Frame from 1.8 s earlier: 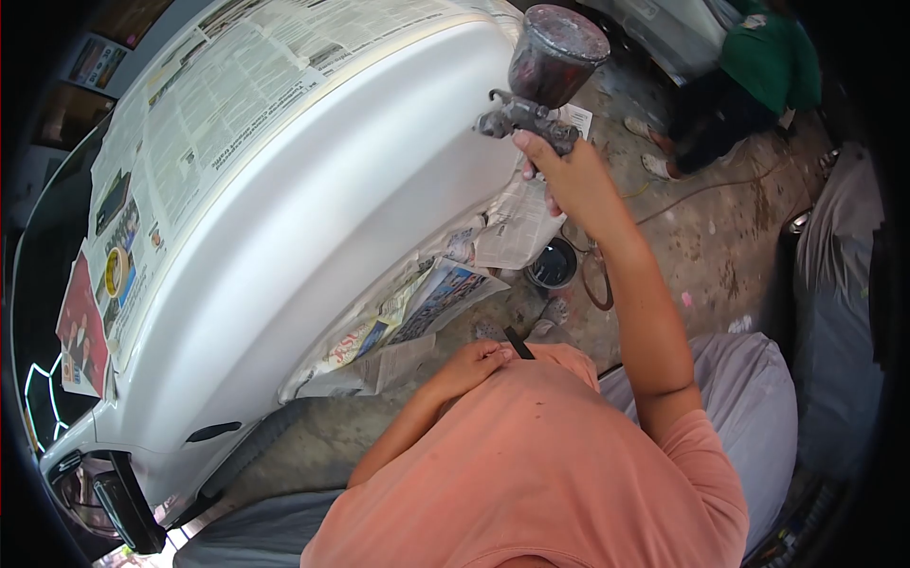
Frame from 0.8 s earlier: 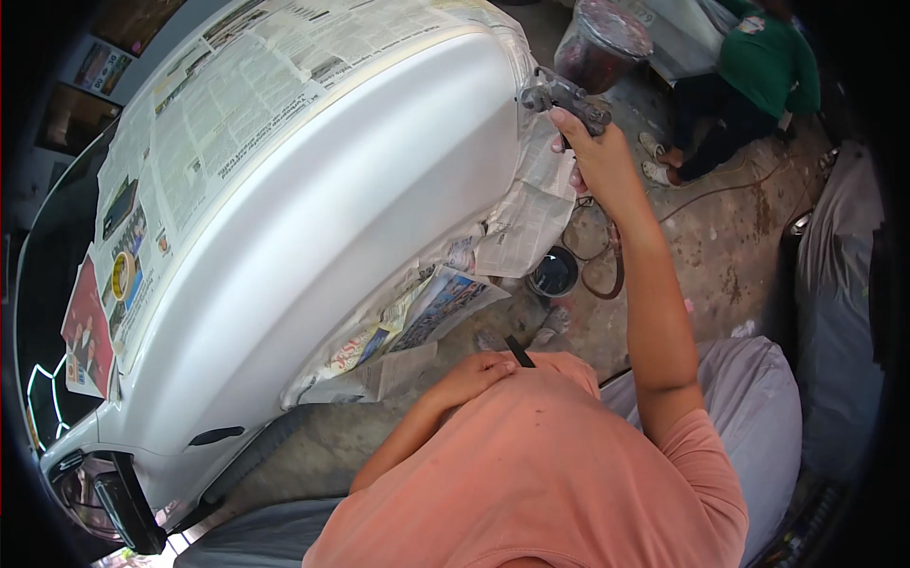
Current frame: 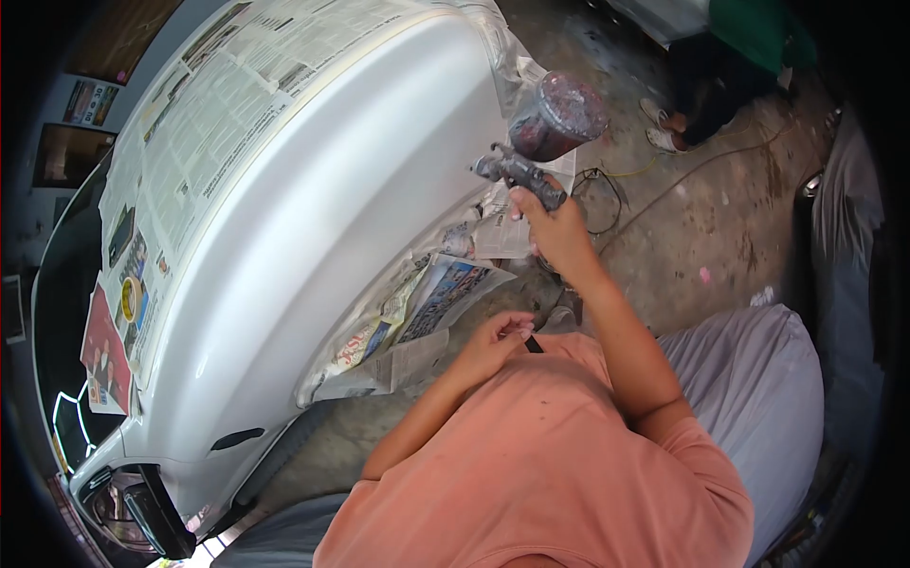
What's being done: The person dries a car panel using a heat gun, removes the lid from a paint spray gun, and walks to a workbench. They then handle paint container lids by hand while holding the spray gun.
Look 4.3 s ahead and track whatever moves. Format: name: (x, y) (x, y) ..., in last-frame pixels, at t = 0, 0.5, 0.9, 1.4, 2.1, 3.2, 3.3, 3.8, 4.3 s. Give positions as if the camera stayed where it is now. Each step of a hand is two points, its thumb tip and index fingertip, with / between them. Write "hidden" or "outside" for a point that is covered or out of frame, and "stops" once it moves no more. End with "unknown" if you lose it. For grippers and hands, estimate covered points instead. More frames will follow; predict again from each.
paint spray gun with metal cup: (532, 153) (557, 134) (567, 117) (494, 198) (453, 216) (604, 295) (628, 293) (764, 279) (811, 290)
round spray gun cup lid: (573, 104) (595, 91) (603, 76) (518, 145) (476, 153) (613, 274) (638, 271) (778, 255) (822, 269)
reddish air hose: (660, 196) (672, 193) (668, 197) (650, 213) (648, 225) (701, 214) (719, 209) (799, 235) (833, 251)
left hand: (527, 332)/(531, 317) (518, 350)/(521, 356) (515, 350)/(514, 361) (513, 356)/(509, 369) (512, 364)/(513, 369) (611, 319)/(598, 298) (642, 317)/(631, 305) (772, 290)/(763, 292) (812, 294)/(804, 297)
right hand: (513, 191)/(517, 198) (537, 167)/(538, 178) (543, 146)/(550, 159) (478, 254)/(495, 239) (442, 280)/(458, 262) (602, 337)/(607, 300) (622, 344)/(630, 308) (743, 349)/(738, 341) (777, 343)/(769, 344)

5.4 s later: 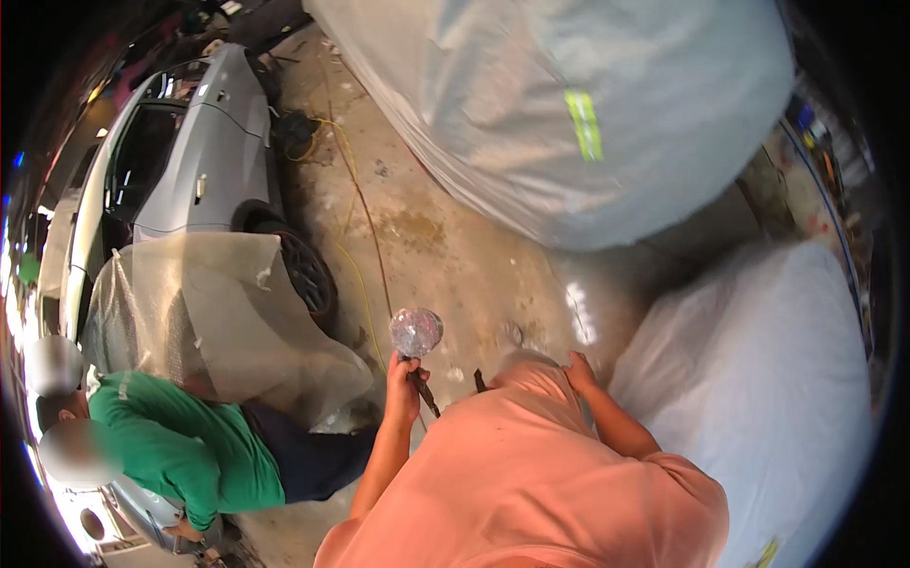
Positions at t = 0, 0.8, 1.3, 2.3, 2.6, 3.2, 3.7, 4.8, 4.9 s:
paint spray gun with metal cup: (414, 355) (287, 132) (281, 69) (279, 38) (270, 35) (262, 21) (264, 9) outside outside
round spray gun cup lid: (415, 331) (283, 113) (276, 52) (300, 19) (285, 10) outside outside outside outside
left hand: (416, 364)/(414, 349) (292, 144)/(297, 149) (283, 84)/(290, 85) (274, 39)/(277, 43) (267, 35)/(268, 39) (259, 21)/(262, 23) (263, 10)/(263, 11) outside outside
right hand: (562, 366)/(570, 351) (278, 124)/(277, 111) (273, 56)/(271, 54) (300, 15)/(300, 19) (284, 8)/(284, 12) outside outside outside outside

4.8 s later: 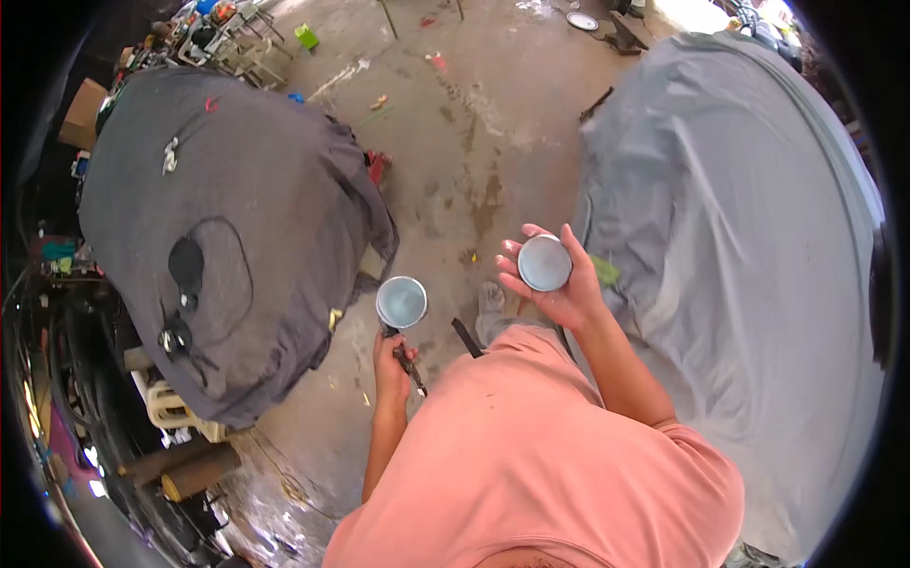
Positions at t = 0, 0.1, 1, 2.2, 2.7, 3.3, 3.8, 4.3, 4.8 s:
paint spray gun with metal cup: (400, 318) (382, 270) (327, 15) outside outside outside outside outside outside
round spray gun cup lid: (545, 263) (503, 177) hidden outside outside outside outside outside outside
left hand: (398, 336)/(396, 326) (378, 288)/(378, 281) (318, 19)/(321, 21) outside outside outside outside outside outside
right hand: (568, 224)/(527, 228) (529, 141)/(485, 149) (480, 81)/(477, 94) outside outside outside outside outside outside

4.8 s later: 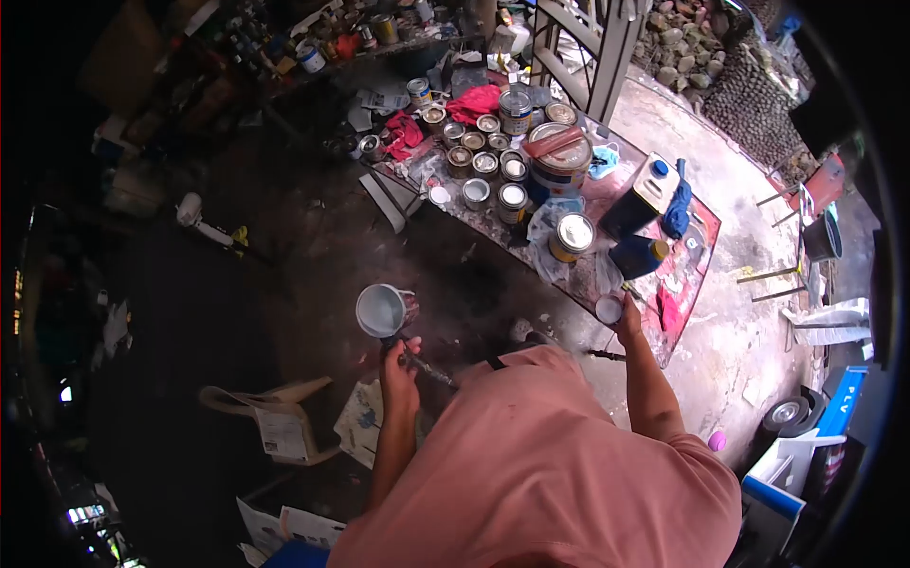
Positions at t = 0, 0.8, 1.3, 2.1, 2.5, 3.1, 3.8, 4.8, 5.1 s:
paint spray gun with metal cup: (387, 324) (491, 163) (489, 157) (487, 155) stops
round spray gun cup lid: (609, 308) (600, 286) stops
small round paint tin lid: (439, 196) (439, 196) (439, 196) (439, 196) (439, 196) (440, 196) (439, 190) (424, 154) (421, 148)
left hand: (396, 343)/(400, 339) (476, 170)/(478, 166) (410, 206)/(414, 204) (390, 219)/(394, 221) (422, 202)/(427, 205) (429, 196)/(433, 201) (434, 191)/(435, 195) (417, 156)/(420, 157) (412, 149)/(416, 150)
right hand: (628, 288)/(613, 293) (460, 189)/(464, 176) (456, 170)/(474, 171) (456, 167)/(475, 171) (457, 161)/(477, 163) (460, 159)/(479, 167) (460, 165)/(482, 174) (452, 160)/(471, 172) (449, 164)/(467, 176)

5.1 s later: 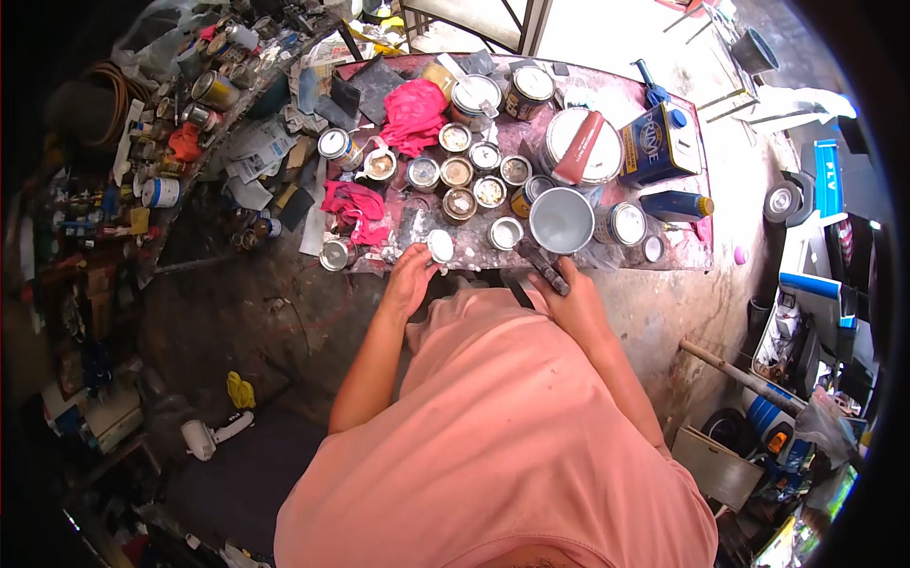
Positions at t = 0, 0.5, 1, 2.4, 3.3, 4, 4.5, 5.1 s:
left hand: (425, 250)/(427, 247) (424, 250)/(428, 244) (446, 264)/(438, 240) (450, 272)/(443, 252) (451, 272)/(444, 252) (454, 272)/(446, 252) (454, 275)/(448, 240) (454, 274)/(445, 251)

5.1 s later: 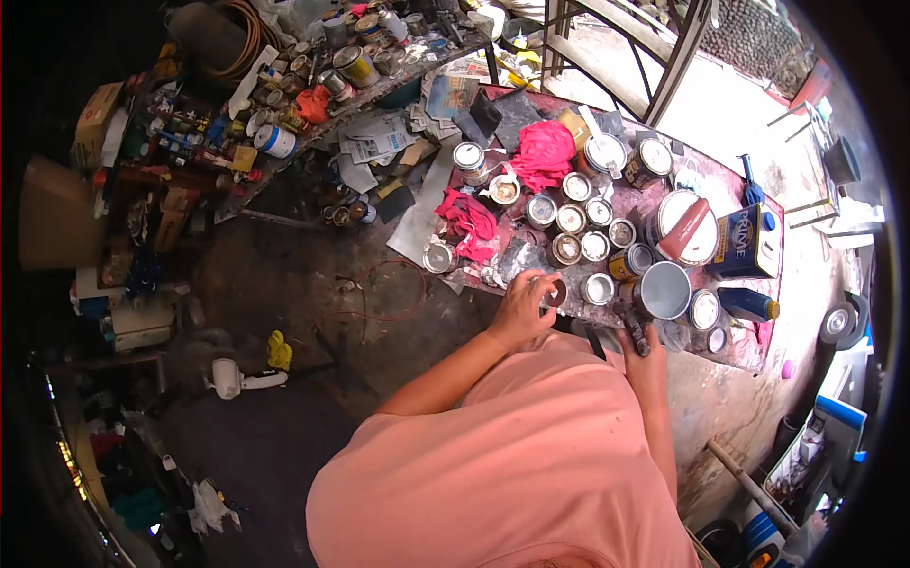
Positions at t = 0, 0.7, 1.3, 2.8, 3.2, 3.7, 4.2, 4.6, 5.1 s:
paint spray gun with metal cup: (653, 301) (654, 304) (633, 293) (654, 298) (653, 298) (656, 300) (654, 305) stops

